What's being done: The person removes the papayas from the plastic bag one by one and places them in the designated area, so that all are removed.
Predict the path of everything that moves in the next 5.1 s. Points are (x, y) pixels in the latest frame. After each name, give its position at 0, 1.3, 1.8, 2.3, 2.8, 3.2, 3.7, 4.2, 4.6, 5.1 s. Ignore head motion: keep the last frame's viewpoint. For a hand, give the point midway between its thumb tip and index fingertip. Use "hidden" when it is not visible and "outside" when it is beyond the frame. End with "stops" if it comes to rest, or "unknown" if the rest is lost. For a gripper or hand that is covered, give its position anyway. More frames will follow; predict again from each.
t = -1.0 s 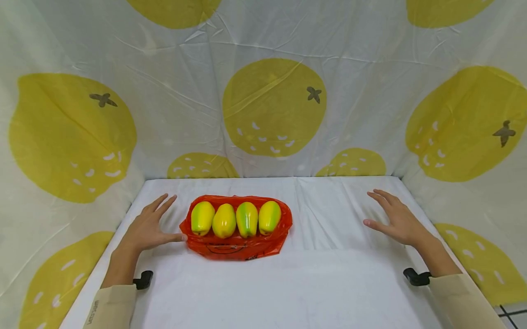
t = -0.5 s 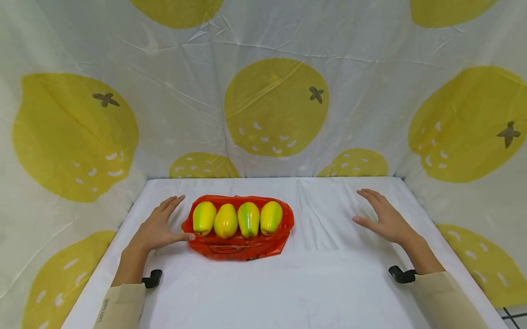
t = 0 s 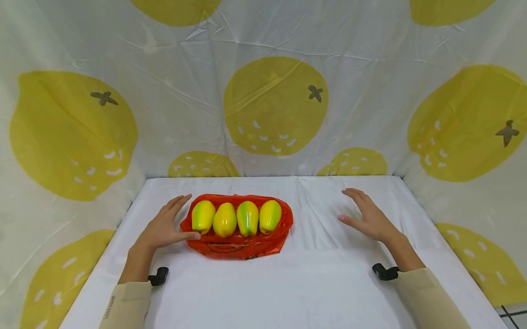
yellow-green papaya: (270, 217) (270, 217) (270, 217) (270, 217) (270, 217) (270, 217) (270, 218) (273, 215) (280, 210) (294, 210)
left hand: (189, 215) (198, 217) stops
right hand: (337, 205) (294, 206) (282, 208) (276, 210) (268, 214) (263, 215) (263, 217) (267, 214) (276, 210) (289, 209)

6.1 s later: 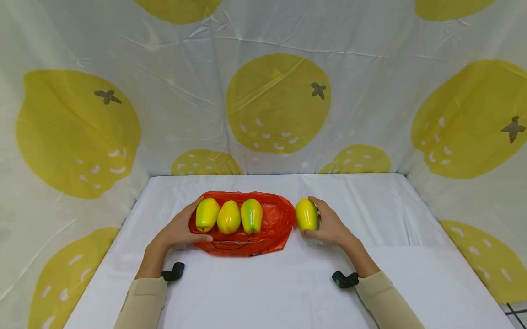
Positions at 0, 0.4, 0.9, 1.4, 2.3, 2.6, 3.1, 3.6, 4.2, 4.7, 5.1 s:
yellow papaya with green stripe: (252, 216) (252, 216) (252, 216) (252, 216) (252, 218) (251, 217) (252, 216) (260, 212) (276, 206) (294, 200) (309, 199)
right hand: (301, 215) (300, 214) (295, 202) (279, 201) (244, 218) (243, 217) (245, 216) (253, 213) (270, 207) (289, 201) (304, 199)

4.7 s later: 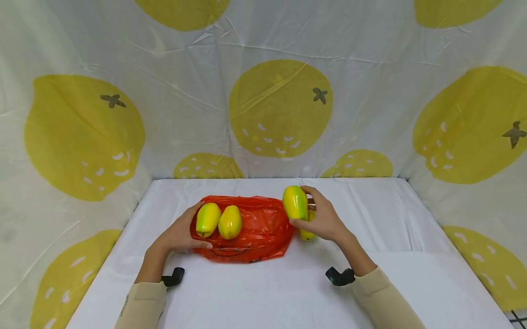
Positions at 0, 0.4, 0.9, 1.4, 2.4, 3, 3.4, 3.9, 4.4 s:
yellow papaya with green stripe: (296, 204) (310, 202) (326, 205) (334, 213) (332, 218) stops
right hand: (290, 205) (305, 203) (321, 205) (329, 213) stops

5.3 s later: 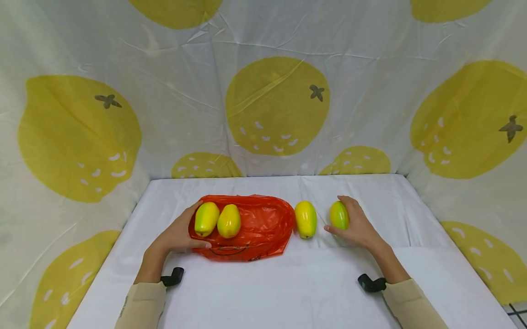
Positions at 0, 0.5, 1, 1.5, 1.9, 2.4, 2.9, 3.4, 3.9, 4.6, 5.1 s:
yellow papaya: (229, 221) (229, 221) (229, 221) (229, 221) (229, 221) (229, 221) (229, 221) (230, 220) (238, 215) (261, 205) (279, 201)
right hand: (327, 212) (326, 208) (311, 201) (281, 201) (258, 206) (234, 213) (222, 217) (220, 220) (228, 215) (252, 205) (273, 201)

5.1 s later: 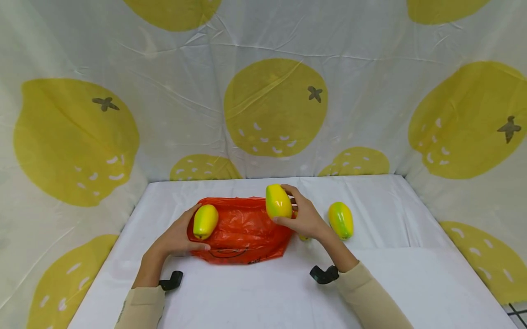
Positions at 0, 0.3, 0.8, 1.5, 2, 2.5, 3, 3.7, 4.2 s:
yellow papaya with green stripe: (341, 220) (341, 220) (341, 220) (341, 220) (341, 220) (334, 221) (326, 220) stops
yellow papaya: (278, 203) (297, 199) (324, 198) (357, 202) (364, 207) (356, 215) (348, 217) stops
right hand: (272, 203) (291, 199) (318, 198) (353, 201) (360, 206) (350, 213) (342, 216) stops

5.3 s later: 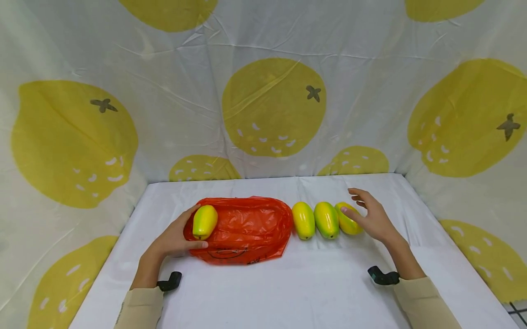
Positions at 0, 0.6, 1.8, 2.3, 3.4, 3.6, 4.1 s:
right hand: (341, 200) (315, 196) (250, 208) (235, 212) (210, 219) (206, 221) (199, 218)

